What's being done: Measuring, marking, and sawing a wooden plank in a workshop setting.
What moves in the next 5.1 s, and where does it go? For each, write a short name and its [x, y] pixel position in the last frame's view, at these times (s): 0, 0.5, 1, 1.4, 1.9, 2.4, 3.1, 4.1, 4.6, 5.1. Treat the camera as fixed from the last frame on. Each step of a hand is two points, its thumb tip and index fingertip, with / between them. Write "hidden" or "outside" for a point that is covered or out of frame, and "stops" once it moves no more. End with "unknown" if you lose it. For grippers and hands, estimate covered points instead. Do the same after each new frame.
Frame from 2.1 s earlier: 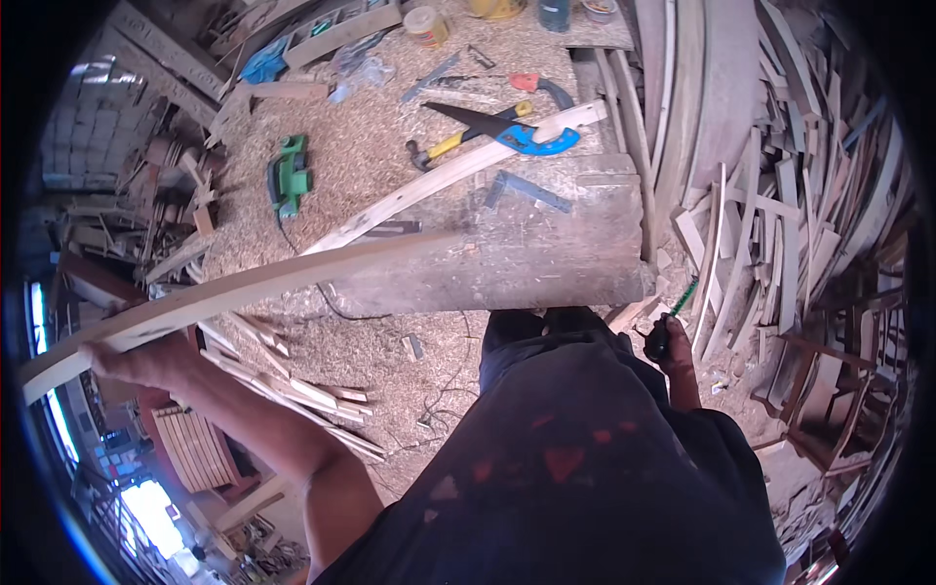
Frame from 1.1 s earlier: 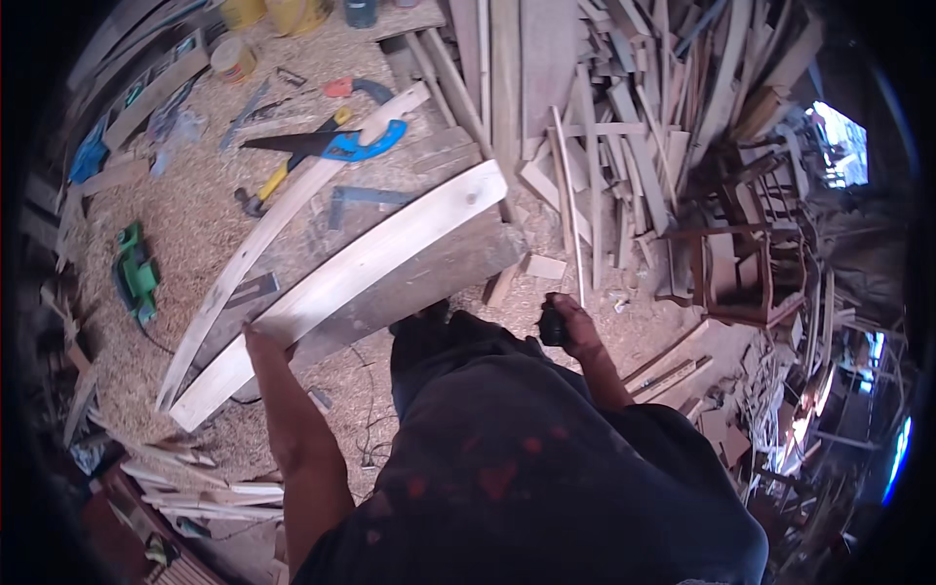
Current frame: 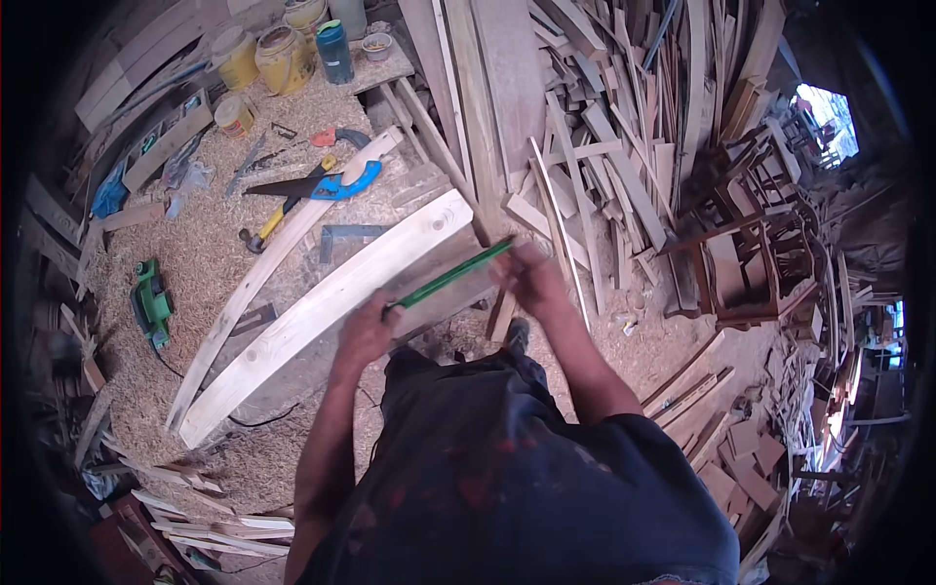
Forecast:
black tape measure with green blade: [385, 313] [401, 251] [413, 215] [406, 219] stops
yellow pencil: hidden hidden hidden [566, 180] [546, 204] [539, 229] [530, 224] [496, 207] stops
left hand: [398, 312]/[390, 303] [415, 246]/[405, 248] [424, 212]/[416, 213] [417, 217]/[412, 215] stops
right hand: [520, 240]/[511, 242] [711, 149]/[691, 132] [790, 212]/[791, 192] [571, 195]/[563, 180] [533, 197]/[526, 198] [517, 222]/[513, 223] [505, 219]/[503, 214] [479, 199]/[474, 187] stops

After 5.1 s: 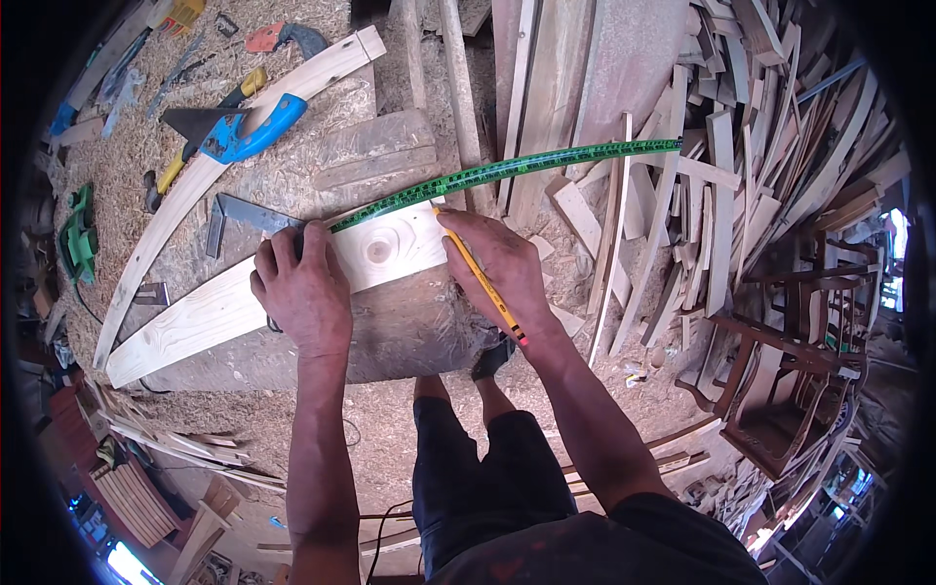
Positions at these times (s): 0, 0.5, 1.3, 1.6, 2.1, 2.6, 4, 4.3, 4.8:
black tape measure with green blade: [297, 240] [296, 239] [299, 243] [304, 279] [308, 273] stops
yellow pencil: [480, 275] [479, 274] [528, 231] [522, 268] [521, 261] [520, 260] [496, 331] stops
left hand: [322, 245]/[317, 228] [322, 245]/[316, 227] [320, 256]/[317, 239] [331, 287]/[327, 270] [333, 285]/[329, 271] [337, 283]/[330, 268] stops
right hand: [449, 243]/[446, 217] [448, 243]/[444, 215] [481, 198]/[479, 195] [480, 232]/[484, 235] [482, 227]/[481, 233] [481, 226]/[479, 231] [463, 285]/[457, 263] stops

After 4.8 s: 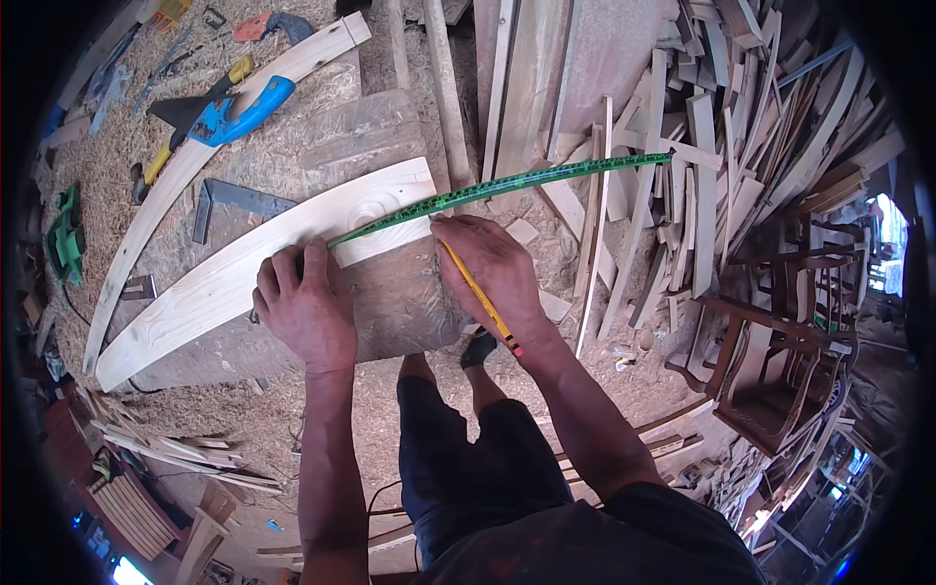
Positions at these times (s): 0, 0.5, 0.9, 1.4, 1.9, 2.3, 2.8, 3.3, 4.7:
wide pale wooden plank: [233, 279] [168, 287] [159, 292] [216, 267] [250, 315] [250, 315] [250, 315] [250, 315] [238, 327]
black tape measure with green blade: [298, 260] [214, 220] [134, 186] [121, 212] stops
yellow pencil: [478, 291] [377, 303] [235, 231] [407, 211] [486, 310] [580, 372] [543, 397] [521, 387] [477, 345]
metal try square: [228, 195] [228, 195] [228, 195] [229, 196] [368, 218] [423, 263] [425, 267] [427, 268] [433, 278]
left hand: [326, 256]/[317, 242] [202, 214]/[197, 195] [112, 188]/[104, 175] [192, 202]/[182, 186] [323, 202]/[324, 165] [397, 239]/[401, 204] [400, 243]/[398, 211] [399, 245]/[396, 214] [413, 284]/[389, 231]
right hand: [446, 248]/[440, 221] [351, 279]/[343, 250] [238, 223]/[231, 201] [396, 187]/[409, 160] [467, 269]/[469, 248] [562, 333]/[554, 317] [511, 373]/[511, 375] [501, 375]/[499, 359] [459, 344]/[456, 301]

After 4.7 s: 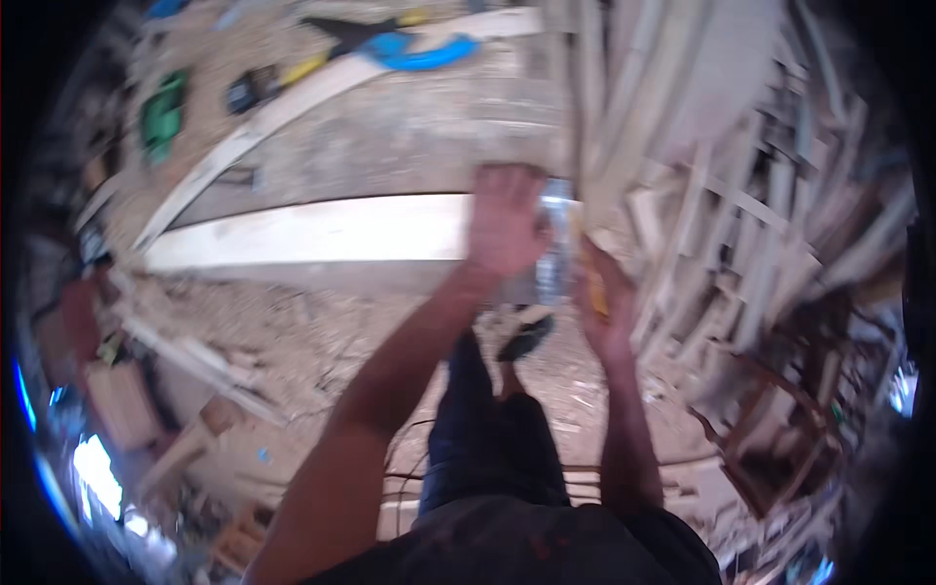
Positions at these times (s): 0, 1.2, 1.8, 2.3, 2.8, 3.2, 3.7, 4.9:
wide pale wooden plank: [351, 230] [263, 306] [271, 497] [230, 519] [217, 521] [209, 506] [285, 466] [320, 415]
yellow pencil: [592, 278] hidden outside hidden hidden hidden outside outside
metal try square: [553, 231] [458, 137] stops
left hand: [546, 225]/[540, 179] [430, 411]/[410, 330] outside outside outside outside [233, 505]/[248, 486] outside
right hand: [579, 274]/[585, 241] [577, 379]/[577, 343] outside unknown

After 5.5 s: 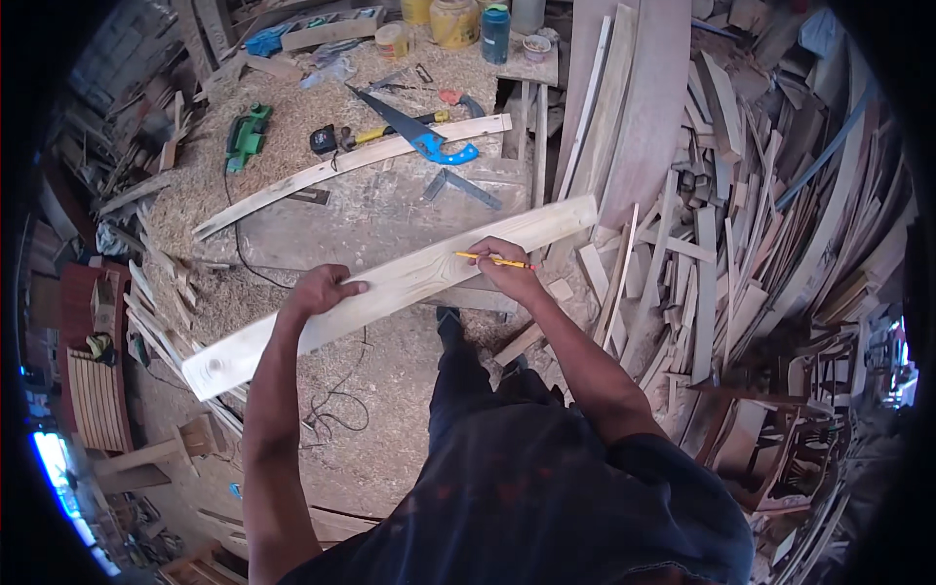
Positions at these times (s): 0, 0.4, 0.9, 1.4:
wide pale wooden plank: [395, 285] [394, 217] [407, 207] [410, 202]
yellow pencil: [493, 259] [456, 232] [452, 222] [485, 225]
left hand: [365, 287]/[344, 289] [357, 211]/[345, 215] [361, 205]/[353, 204] [362, 204]/[351, 194]
right hand: [477, 261]/[471, 255] [441, 222]/[437, 215] [437, 214]/[436, 208] [475, 211]/[474, 203]

